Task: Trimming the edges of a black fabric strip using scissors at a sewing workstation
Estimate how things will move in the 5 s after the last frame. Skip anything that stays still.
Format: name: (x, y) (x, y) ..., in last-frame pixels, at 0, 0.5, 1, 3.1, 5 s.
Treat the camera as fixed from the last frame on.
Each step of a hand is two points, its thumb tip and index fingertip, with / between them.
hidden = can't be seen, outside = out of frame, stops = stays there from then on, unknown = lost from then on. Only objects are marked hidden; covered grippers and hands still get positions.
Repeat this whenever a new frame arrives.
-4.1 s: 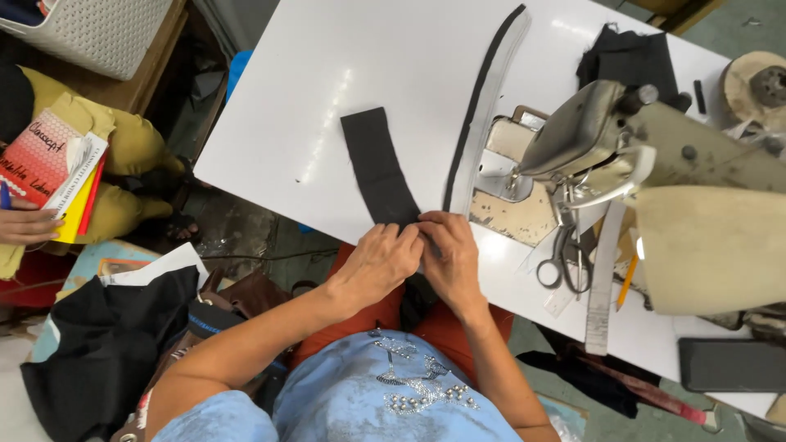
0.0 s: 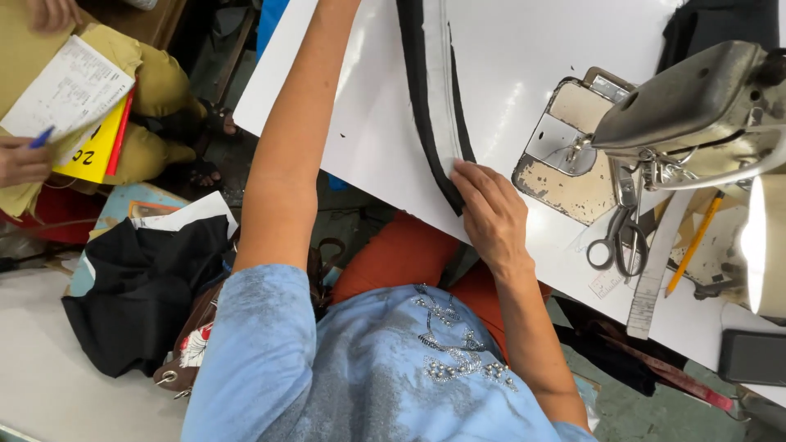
plain black fabric strip: (418, 98) (415, 97) (414, 86) (426, 125) (415, 89)
curved black strip with white interfacing: (440, 80) (439, 79) (438, 67) (450, 123) (438, 72)
right hand: (467, 186)/(449, 175) (468, 182)/(457, 170) (465, 185)/(457, 172) (480, 208)/(472, 202) (470, 181)/(471, 192)

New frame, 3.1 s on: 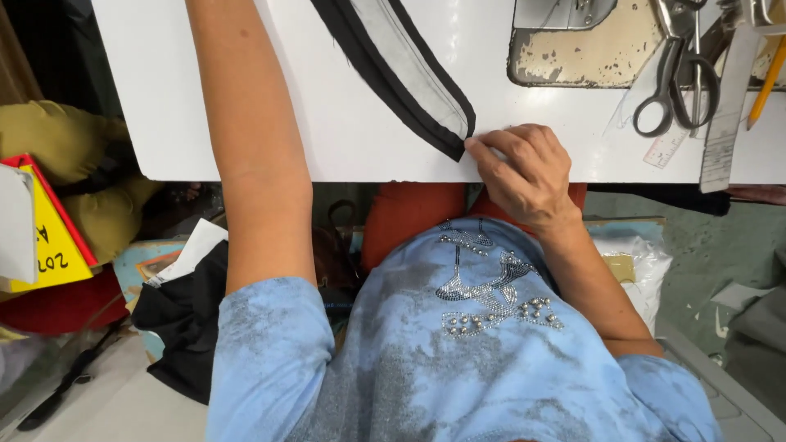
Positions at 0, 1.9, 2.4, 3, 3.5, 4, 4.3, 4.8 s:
plain black fabric strip: (366, 68) (325, 23) (324, 32) (332, 36) (355, 45) (343, 65) (316, 57) (289, 42)
curved black strip with white interfacing: (395, 47) outside outside (365, 17) (363, 5) (351, 29) (323, 18) (294, 4)
right hand: (479, 147)/(466, 145) (454, 119)/(461, 133) (455, 122)/(458, 124) (455, 126)/(452, 126) (557, 126)/(544, 110) (555, 151)/(540, 133) (676, 118)/(686, 95) (681, 127)/(688, 125)

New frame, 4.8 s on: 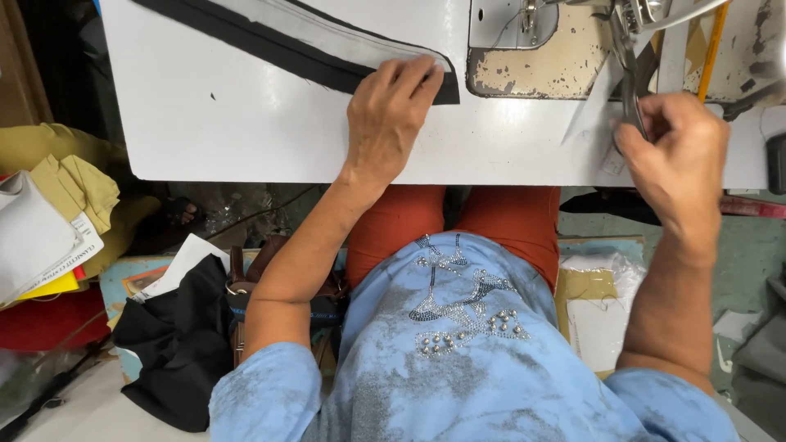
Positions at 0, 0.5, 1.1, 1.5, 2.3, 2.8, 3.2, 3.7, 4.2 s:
plain black fabric strip: (273, 52) (257, 61) (260, 78) stops
curved black strip with white interfacing: (278, 20) (265, 30) (265, 46) (266, 44) stops
black-handled scissors: (629, 80) (523, 215) (501, 197) (500, 195) (501, 184) (502, 182) (509, 180) (513, 171) (518, 167)
left hand: (418, 77)/(436, 74) (419, 86)/(451, 72) (428, 93)/(450, 79) (428, 94)/(452, 78) (428, 90)/(451, 75) (430, 100)/(451, 83) stops
right hand: (629, 129)/(635, 128) (565, 268)/(539, 266) (514, 248)/(505, 240) (506, 249)/(506, 237) (515, 234)/(510, 224) (514, 235)/(518, 221) (527, 234)/(531, 217) (536, 224)/(537, 207) (547, 218)/(545, 200)

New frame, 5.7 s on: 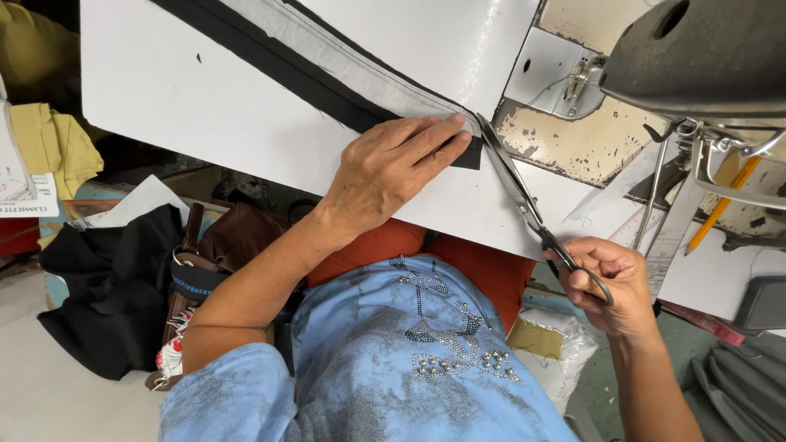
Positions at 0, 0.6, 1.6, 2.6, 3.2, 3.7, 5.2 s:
plain black fabric strip: (276, 68) (274, 65) (284, 66) (286, 65) (247, 11) (261, 21) (293, 78)
curved black strip with white interfacing: (292, 32) (291, 31) (300, 33) (306, 33) outside outside (351, 79)
black-handled scissors: (531, 211) (527, 205) (540, 206) (520, 210) (512, 213) (514, 213) (517, 252)
left hand: (435, 124)/(464, 132) (440, 125)/(463, 133) (440, 130)/(461, 136) (436, 174)/(425, 176) (382, 111)/(352, 76) (365, 92)/(328, 53) (390, 139)/(346, 62)
right hand: (569, 276)/(559, 251) (550, 268)/(546, 246) (577, 260)/(573, 235) (559, 279)/(558, 249) (542, 286)/(548, 256) (543, 286)/(552, 258) (577, 306)/(539, 296)

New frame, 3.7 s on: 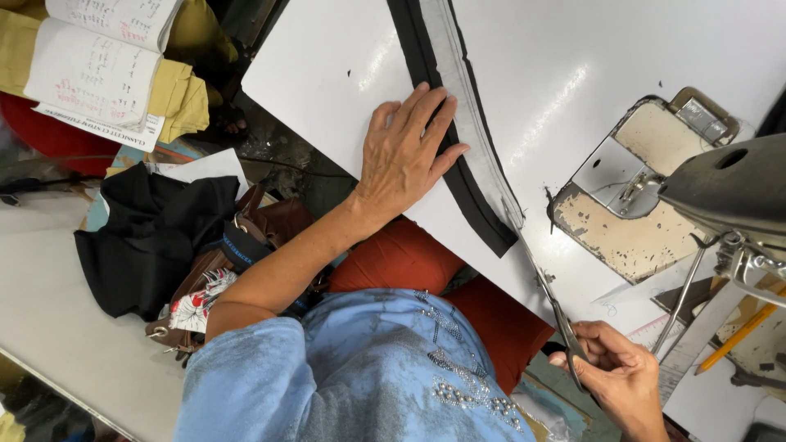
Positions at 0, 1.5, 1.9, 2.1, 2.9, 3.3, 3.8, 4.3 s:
plain black fabric strip: (415, 64) (419, 109) (415, 112) (414, 114) (414, 114) (413, 112) (412, 103) (411, 97)
curved black strip with white interfacing: (447, 55) (463, 125) (460, 121) (457, 121) (458, 121) (457, 119) (450, 105) (446, 94)
black-handled scissors: (545, 285) (546, 315) (518, 298) (512, 288) (508, 281) (511, 280) (510, 270) (509, 262)
left hand: (467, 139)/(454, 101) (475, 180)/(463, 113) (473, 191)/(461, 119) stops
right hand: (556, 359)/(569, 336) (593, 378)/(556, 362) (554, 360)/(527, 344) (528, 353)/(519, 335) (513, 346)/(512, 327) (519, 345)/(517, 327) (519, 328)/(519, 313) (521, 321)/(523, 309)

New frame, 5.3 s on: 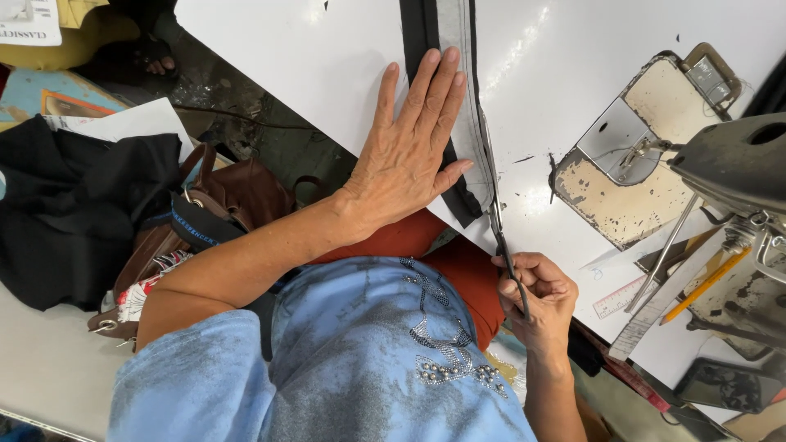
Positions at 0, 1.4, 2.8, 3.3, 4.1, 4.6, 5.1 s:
plain black fabric strip: (413, 37) outside outside outside outside outside outside
curved black strip with white interfacing: (453, 34) (453, 7) outside outside outside outside outside
black-handled scissors: (496, 219) (492, 210) (488, 189) (487, 183) (484, 163) (482, 146) (485, 187)
left hand: (476, 163)/(466, 72) (456, 101)/(455, 5) (456, 93)/(457, 2) (455, 93)/(457, 1) (456, 90)/(455, 1) (454, 92)/(455, 0) (458, 152)/(457, 73)
right hand: (503, 281)/(498, 259) (500, 271)/(493, 255) (483, 234)/(484, 230) (476, 233)/(483, 226) (476, 209)/(485, 201) (477, 195)/(485, 188) (485, 247)/(491, 237)

